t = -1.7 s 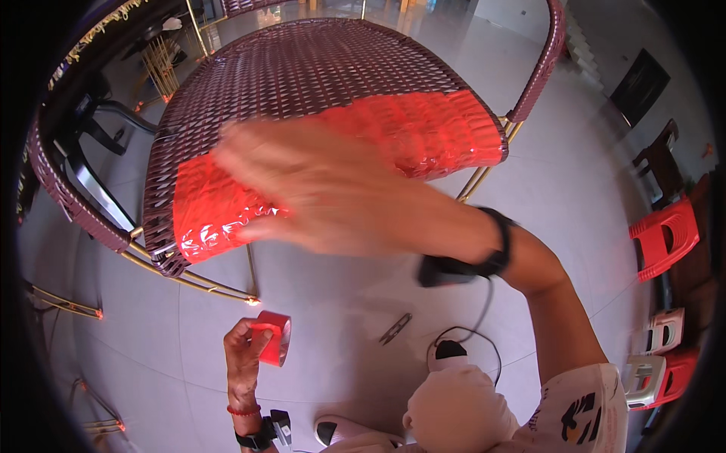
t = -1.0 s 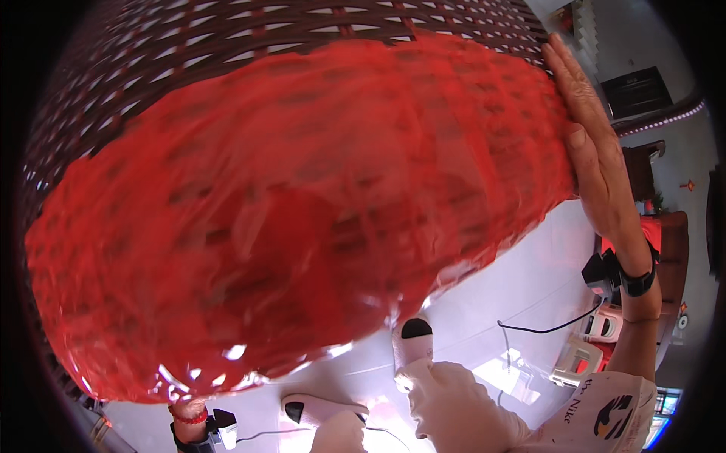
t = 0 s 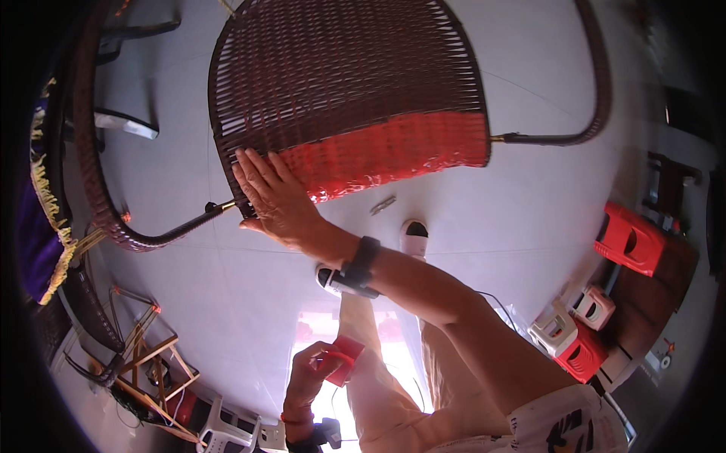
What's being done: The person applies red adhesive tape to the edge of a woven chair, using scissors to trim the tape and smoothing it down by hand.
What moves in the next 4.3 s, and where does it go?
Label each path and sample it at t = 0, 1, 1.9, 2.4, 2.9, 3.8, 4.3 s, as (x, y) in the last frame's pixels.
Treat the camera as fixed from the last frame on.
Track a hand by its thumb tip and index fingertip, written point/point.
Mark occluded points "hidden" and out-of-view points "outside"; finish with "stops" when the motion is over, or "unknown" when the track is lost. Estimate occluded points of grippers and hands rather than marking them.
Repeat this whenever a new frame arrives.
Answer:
red tape roll: (341, 360) (362, 368) (374, 301) (317, 278) (305, 317) (239, 288) (199, 281)
left hand: (343, 361)/(342, 355) (351, 360)/(369, 341) (395, 296)/(376, 276) (350, 263)/(329, 257) (332, 311)/(320, 317) (252, 288)/(245, 290) (221, 258)/(193, 282)
right hand: (240, 230)/(233, 170) (383, 357)/(389, 310) (467, 219)/(470, 219) (459, 181)/(464, 185) (492, 180)/(497, 181) (497, 147)/(500, 152) (490, 137)/(490, 142)

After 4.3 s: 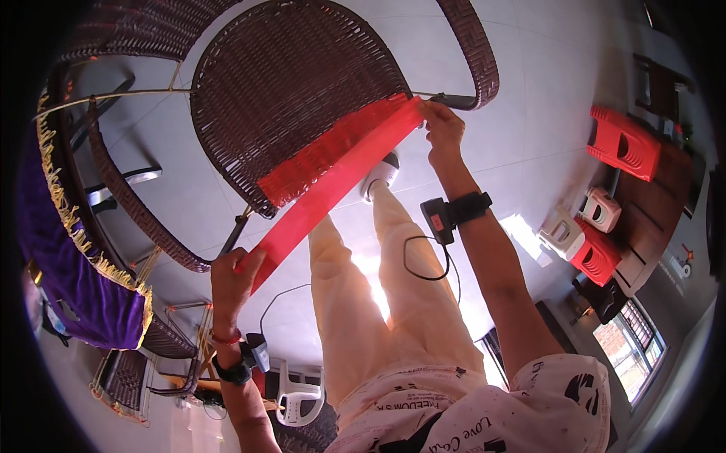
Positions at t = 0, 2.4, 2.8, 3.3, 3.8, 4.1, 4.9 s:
red tape roll: (250, 270) (265, 202) (266, 201) (266, 198) stops
left hand: (258, 252)/(246, 271) (267, 199)/(259, 188) (269, 198)/(261, 187) (268, 194)/(261, 183) stops
right hand: (416, 104)/(419, 105) (426, 85)/(426, 88) (423, 87)/(424, 89) (423, 88)/(429, 86) (431, 96)/(430, 87) (410, 88)/(412, 86) (384, 126)/(397, 99)

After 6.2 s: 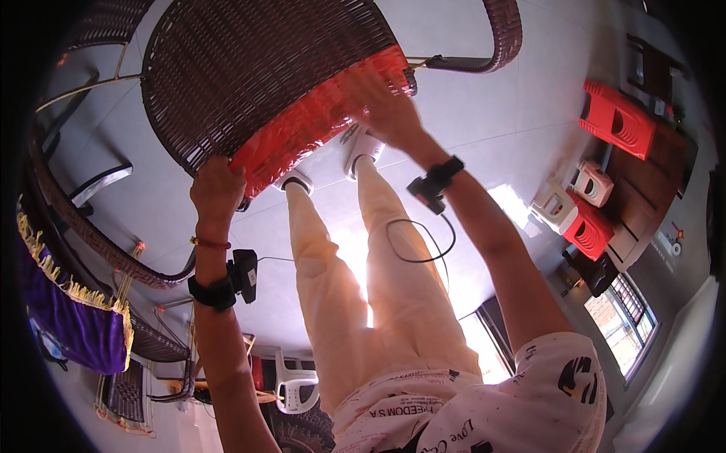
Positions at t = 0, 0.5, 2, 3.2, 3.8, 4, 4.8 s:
red tape roll: (235, 172) hidden (200, 206) (200, 194) (193, 198) (198, 193) (201, 189)
left hand: (241, 167)/(228, 169) (244, 163)/(234, 166) (206, 196)/(193, 205) (210, 189)/(204, 193) (202, 196)/(200, 197) (214, 187)/(205, 192) (213, 183)/(210, 185)
right hand: (351, 119)/(341, 85) (300, 134)/(320, 90) unknown

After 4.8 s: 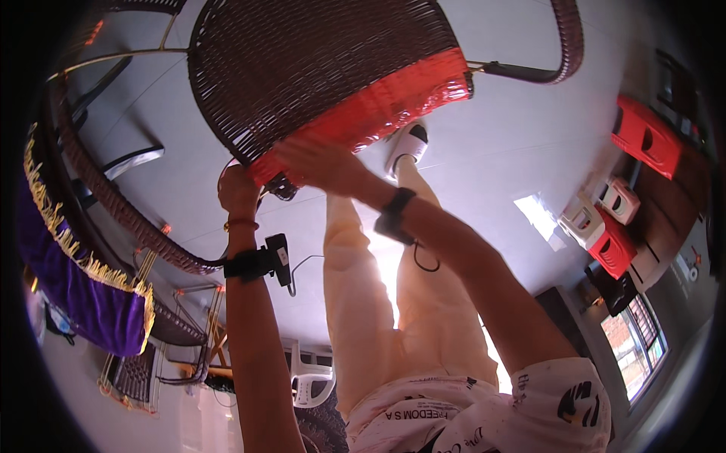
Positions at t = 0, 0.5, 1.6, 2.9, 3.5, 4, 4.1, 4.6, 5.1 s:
red tape roll: (239, 177) (243, 171) (227, 161) (246, 121) (259, 131) (257, 127) (261, 126) (274, 131) (276, 131)
small metal scissors: hidden hidden (393, 127) (362, 139) (321, 166) (320, 162) (314, 161) (311, 185) (318, 173)
left hand: (253, 171)/(249, 173) (261, 166)/(249, 161) (235, 250)/(235, 245) (245, 136)/(240, 115) (265, 135)/(264, 126) (266, 128)/(261, 115) (268, 129)/(264, 109) (279, 131)/(281, 117) (279, 129)/(273, 119)
right hand: (298, 182)/(280, 155) (393, 85)/(435, 68) (404, 226)/(406, 224) (368, 143)/(363, 138) (325, 174)/(321, 157) (321, 169)/(321, 154) (315, 168)/(314, 156) (313, 193)/(317, 180) (319, 180)/(324, 170)

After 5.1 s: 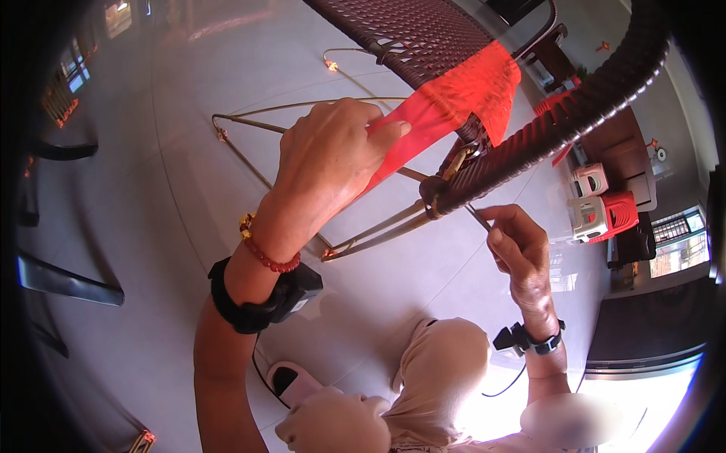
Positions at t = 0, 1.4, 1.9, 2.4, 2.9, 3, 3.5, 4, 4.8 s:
red tape roll: (369, 164) (327, 184) (343, 179) (358, 180) (360, 178) (360, 175) (369, 161) (366, 165) (356, 182)
small metal scissors: (481, 220) (460, 207) (452, 199) (435, 158) (439, 159) (439, 160) (442, 165) (434, 157) (426, 153)
left hand: (399, 129)/(365, 135) (359, 121)/(364, 118) (371, 121)/(368, 117) (394, 129)/(390, 124) (396, 132)/(390, 128) (387, 132)/(381, 125) (399, 144)/(381, 136) (400, 150)/(382, 138) (401, 145)/(388, 141)
right hand: (489, 232)/(482, 218) (468, 220)/(451, 210) (445, 205)/(449, 200) (464, 192)/(434, 191) (473, 191)/(441, 202) (469, 200)/(445, 215) (473, 210)/(452, 228) (463, 193)/(435, 188) (456, 184)/(426, 166)

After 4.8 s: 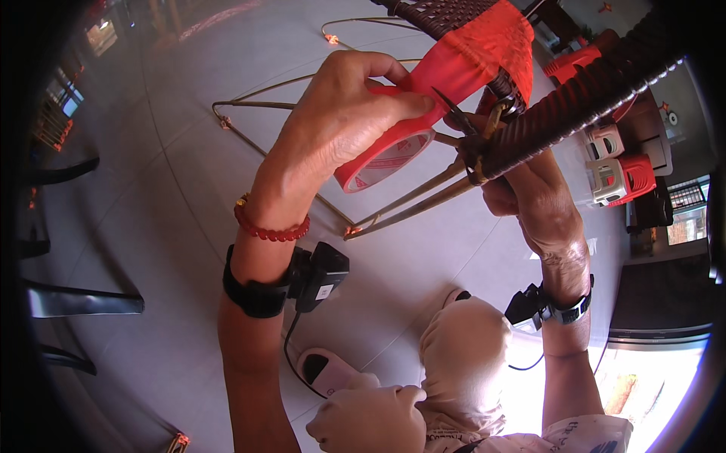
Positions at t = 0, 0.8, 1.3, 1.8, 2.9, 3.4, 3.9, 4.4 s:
red tape roll: (383, 149) (381, 154) (355, 185) (337, 242) (411, 277) (401, 289) (415, 284) (419, 282)
small metal scissors: (456, 113) (457, 132) (502, 212) (437, 276) (446, 270) stops
left hand: (431, 104)/(413, 103) (418, 91)/(414, 98) (382, 144)/(375, 151) (331, 224)/(341, 212) (277, 156)/(274, 130) (357, 80)/(353, 74) (371, 53)/(387, 38) (425, 36)/(407, 38)
right hand: (496, 141)/(459, 125) (500, 166)/(467, 161) (511, 229)/(489, 208) (442, 278)/(434, 268) (413, 297)/(413, 288) (419, 301)/(414, 296) (424, 295)/(423, 292) (429, 296)/(424, 286)

